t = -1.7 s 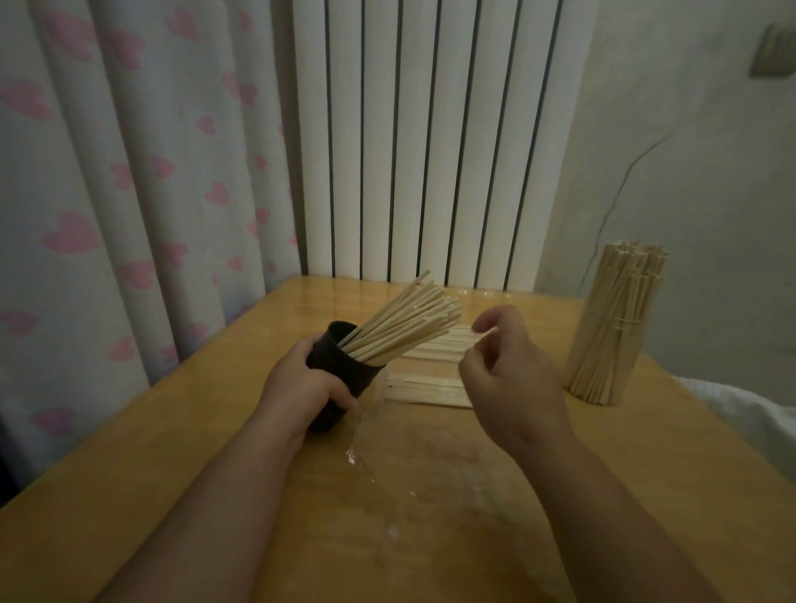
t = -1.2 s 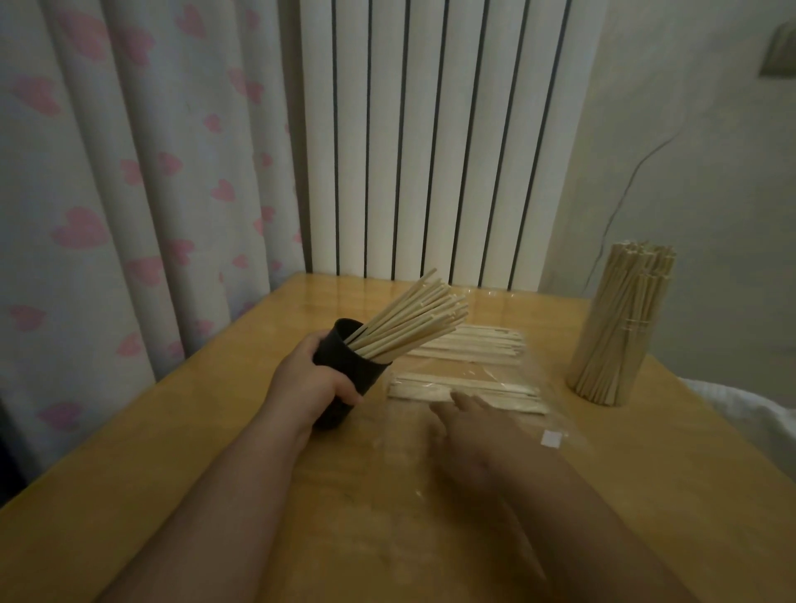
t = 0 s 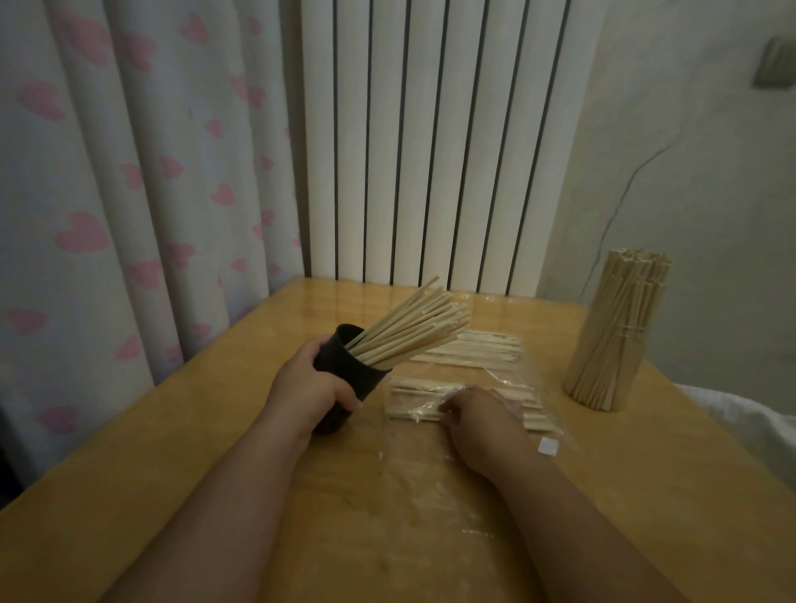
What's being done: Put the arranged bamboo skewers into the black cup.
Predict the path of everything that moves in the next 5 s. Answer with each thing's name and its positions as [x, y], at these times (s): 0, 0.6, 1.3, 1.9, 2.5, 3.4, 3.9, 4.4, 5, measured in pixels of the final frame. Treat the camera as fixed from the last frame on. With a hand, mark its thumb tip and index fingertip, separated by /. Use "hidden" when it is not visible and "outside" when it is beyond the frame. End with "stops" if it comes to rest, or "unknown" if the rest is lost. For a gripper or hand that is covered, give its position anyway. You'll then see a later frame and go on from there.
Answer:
bunch of bamboo skewers: [470, 409] [475, 428] [478, 389] [505, 350] [532, 347] [439, 366] [427, 362] [421, 368] hidden
left hand: [360, 407]/[347, 338] [360, 408]/[347, 339] [356, 404]/[342, 339] [358, 408]/[351, 338] [362, 416]/[358, 340] [367, 424]/[366, 341] [364, 419]/[361, 340] [367, 424]/[367, 345] [361, 413]/[355, 339]
right hand: [446, 409]/[437, 409] [454, 428]/[452, 424] [426, 377]/[459, 390] [484, 317]/[494, 332] [504, 303]/[483, 318] [496, 319]/[480, 324] [515, 311]/[484, 315] [487, 319]/[475, 297] [499, 335]/[484, 323]

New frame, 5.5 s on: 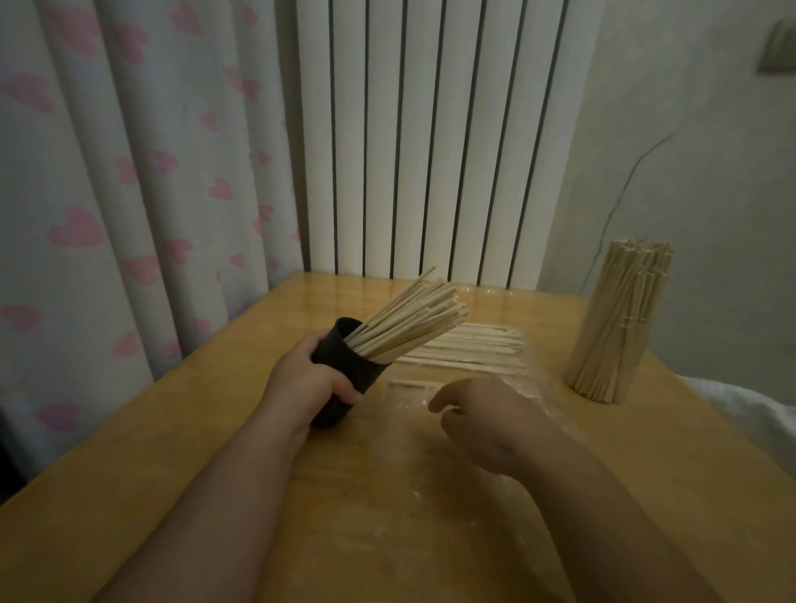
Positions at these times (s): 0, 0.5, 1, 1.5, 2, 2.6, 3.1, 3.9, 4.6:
bunch of bamboo skewers: [460, 363] [460, 363] [461, 375] [461, 387] [473, 428] [478, 416] [487, 373] [523, 323] [480, 331]
left hand: [361, 400]/[348, 333] [364, 384]/[339, 331] [359, 386]/[334, 328] [360, 388]/[339, 330] [359, 393]/[340, 334] [363, 397]/[348, 335] [361, 395]/[347, 333] [361, 406]/[353, 334] [370, 412]/[365, 334]
right hand: [443, 408]/[423, 400] [440, 400]/[446, 373] unknown

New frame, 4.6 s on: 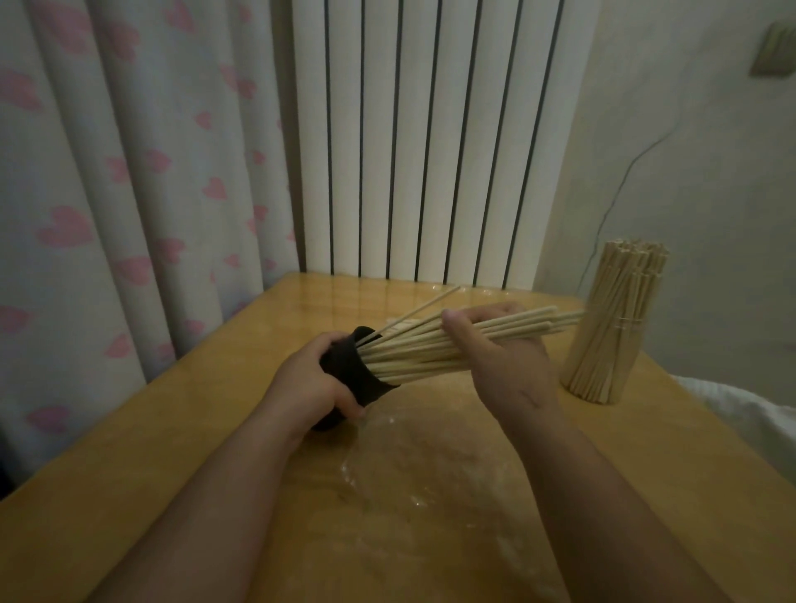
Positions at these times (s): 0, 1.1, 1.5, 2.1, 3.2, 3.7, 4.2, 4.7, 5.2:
black cup: [350, 375] [350, 375] [346, 374] [338, 372] [341, 360] [339, 355] [340, 356] [344, 360] [337, 374]
bunch of bamboo skewers: [475, 333] [414, 351] hidden hidden hidden hidden hidden hidden hidden
bunch of bamboo skewers: hidden hidden hidden hidden hidden hidden hidden [462, 420] [468, 438]
pile of bamboo skewers: [456, 338] [456, 338] [456, 338] [456, 338] [456, 338] [448, 341] [437, 345] [452, 394] [461, 413]
left hand: [365, 414]/[361, 336] [363, 413]/[359, 335] [361, 411]/[352, 334] [358, 393]/[334, 331] [373, 355]/[331, 322] [364, 354]/[330, 319] [369, 354]/[332, 319] [382, 370]/[340, 320] [362, 400]/[338, 342]
right hand: [447, 306]/[441, 323] [476, 308]/[457, 285] [497, 307]/[466, 292] [447, 399]/[439, 410] unknown

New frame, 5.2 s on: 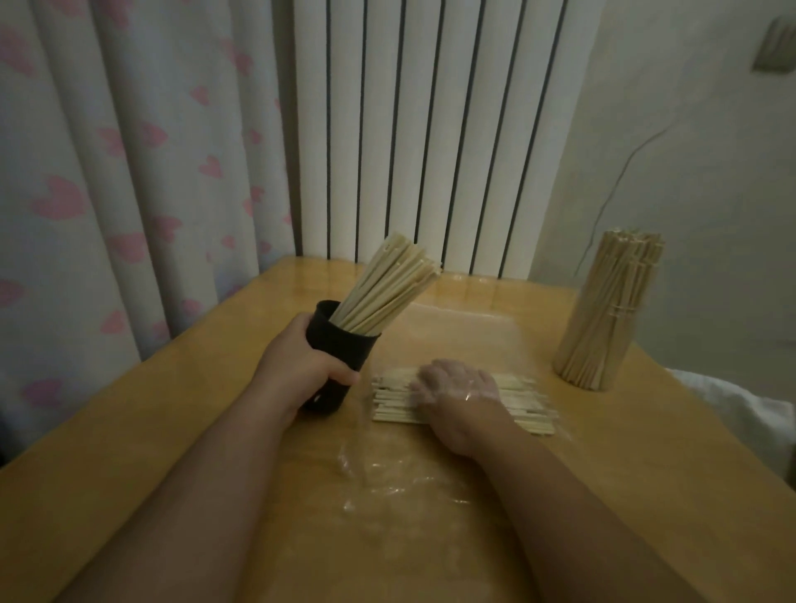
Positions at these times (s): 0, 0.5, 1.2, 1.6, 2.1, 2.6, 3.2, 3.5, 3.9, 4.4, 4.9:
black cup: [335, 354] [338, 355] [339, 355] [338, 354] [337, 355] [340, 355] [342, 355] [344, 355] [351, 356] stops
bunch of bamboo skewers: [463, 420] [464, 421] [464, 423] [465, 412] [482, 389] [504, 326] [526, 306] [487, 318] [475, 321] [416, 329] [413, 332]
left hand: [359, 381]/[336, 323] [365, 380]/[339, 319] [366, 380]/[340, 317] [365, 381]/[338, 317] [363, 379]/[341, 320] [362, 383]/[340, 317] [363, 387]/[345, 318] [364, 387]/[345, 318] [367, 396]/[357, 320] stops
right hand: [412, 382]/[416, 368] [419, 419]/[419, 403] [430, 418]/[430, 412] [434, 409]/[428, 405] [408, 380]/[427, 389] [484, 281]/[481, 304] [525, 261]/[492, 265] [481, 277]/[453, 301] [440, 298]/[463, 292] [497, 273]/[467, 269] [464, 288]/[444, 260]

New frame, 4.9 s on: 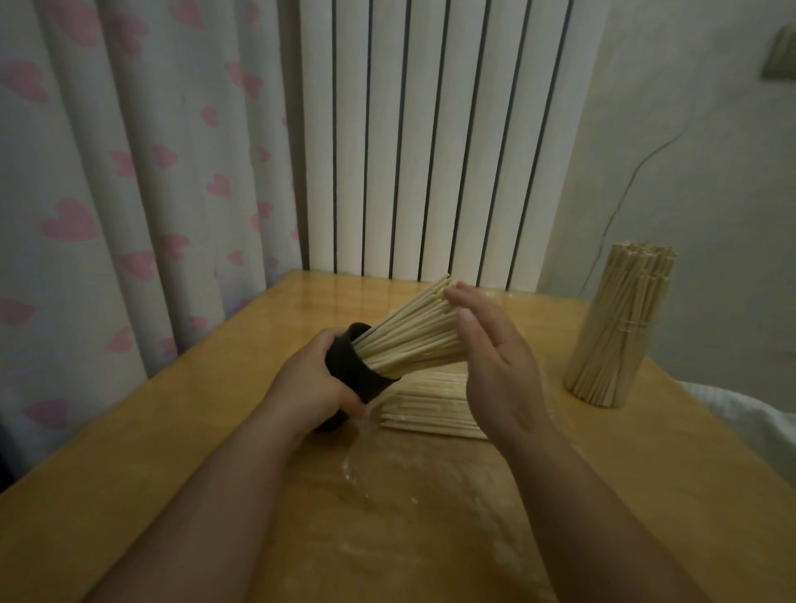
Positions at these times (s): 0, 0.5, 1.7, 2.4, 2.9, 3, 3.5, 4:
black cup: [356, 374] [339, 372] [342, 373] [341, 372] [339, 373] [339, 372] [342, 373] [348, 374]
bunch of bamboo skewers: hidden [464, 429] [472, 431] [470, 423] [486, 415] [487, 398] [509, 367] [546, 314]
left hand: [372, 413]/[362, 335] [364, 400]/[343, 332] [365, 402]/[348, 335] [366, 402]/[346, 336] [363, 401]/[345, 335] [363, 400]/[345, 334] [364, 404]/[346, 335] [365, 410]/[354, 338]
right hand: [469, 306]/[448, 278] [476, 361]/[461, 368] [431, 432]/[434, 425] [441, 423]/[437, 420] [413, 391]/[431, 396] [412, 371]/[434, 376] [495, 299]/[487, 331] [530, 282]/[521, 275]

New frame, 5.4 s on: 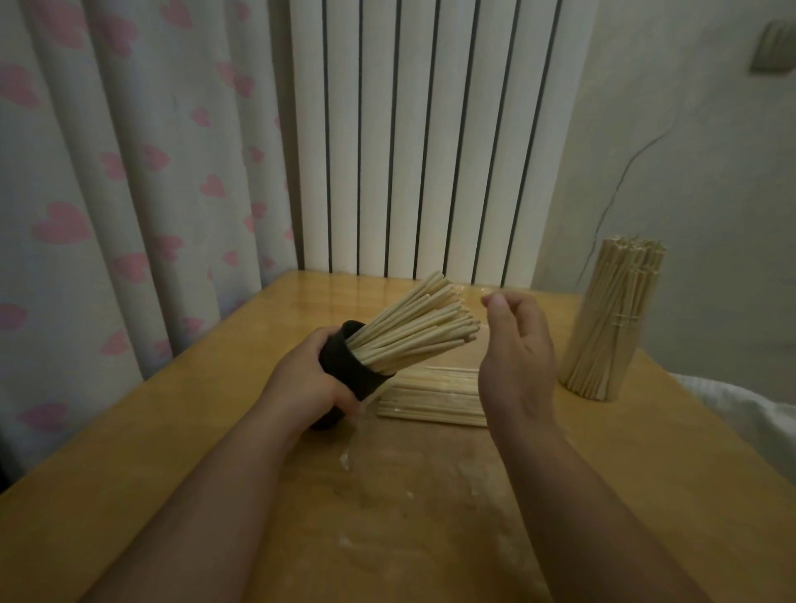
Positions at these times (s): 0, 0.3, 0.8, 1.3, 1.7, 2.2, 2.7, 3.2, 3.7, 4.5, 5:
bunch of bamboo skewers: [455, 414] [455, 414] [455, 414] [464, 419] [465, 421] [466, 424] [467, 423] [484, 403] [507, 332] [492, 326] [460, 333]
right hand: [501, 295]/[481, 300] [480, 331]/[461, 348] [427, 434]/[417, 413] [431, 412]/[421, 402] [432, 420]/[423, 407] [430, 423]/[424, 411] [432, 422]/[425, 417] [412, 382]/[428, 389] [456, 320]/[468, 332] [467, 289]/[455, 290] [431, 309]/[441, 307]

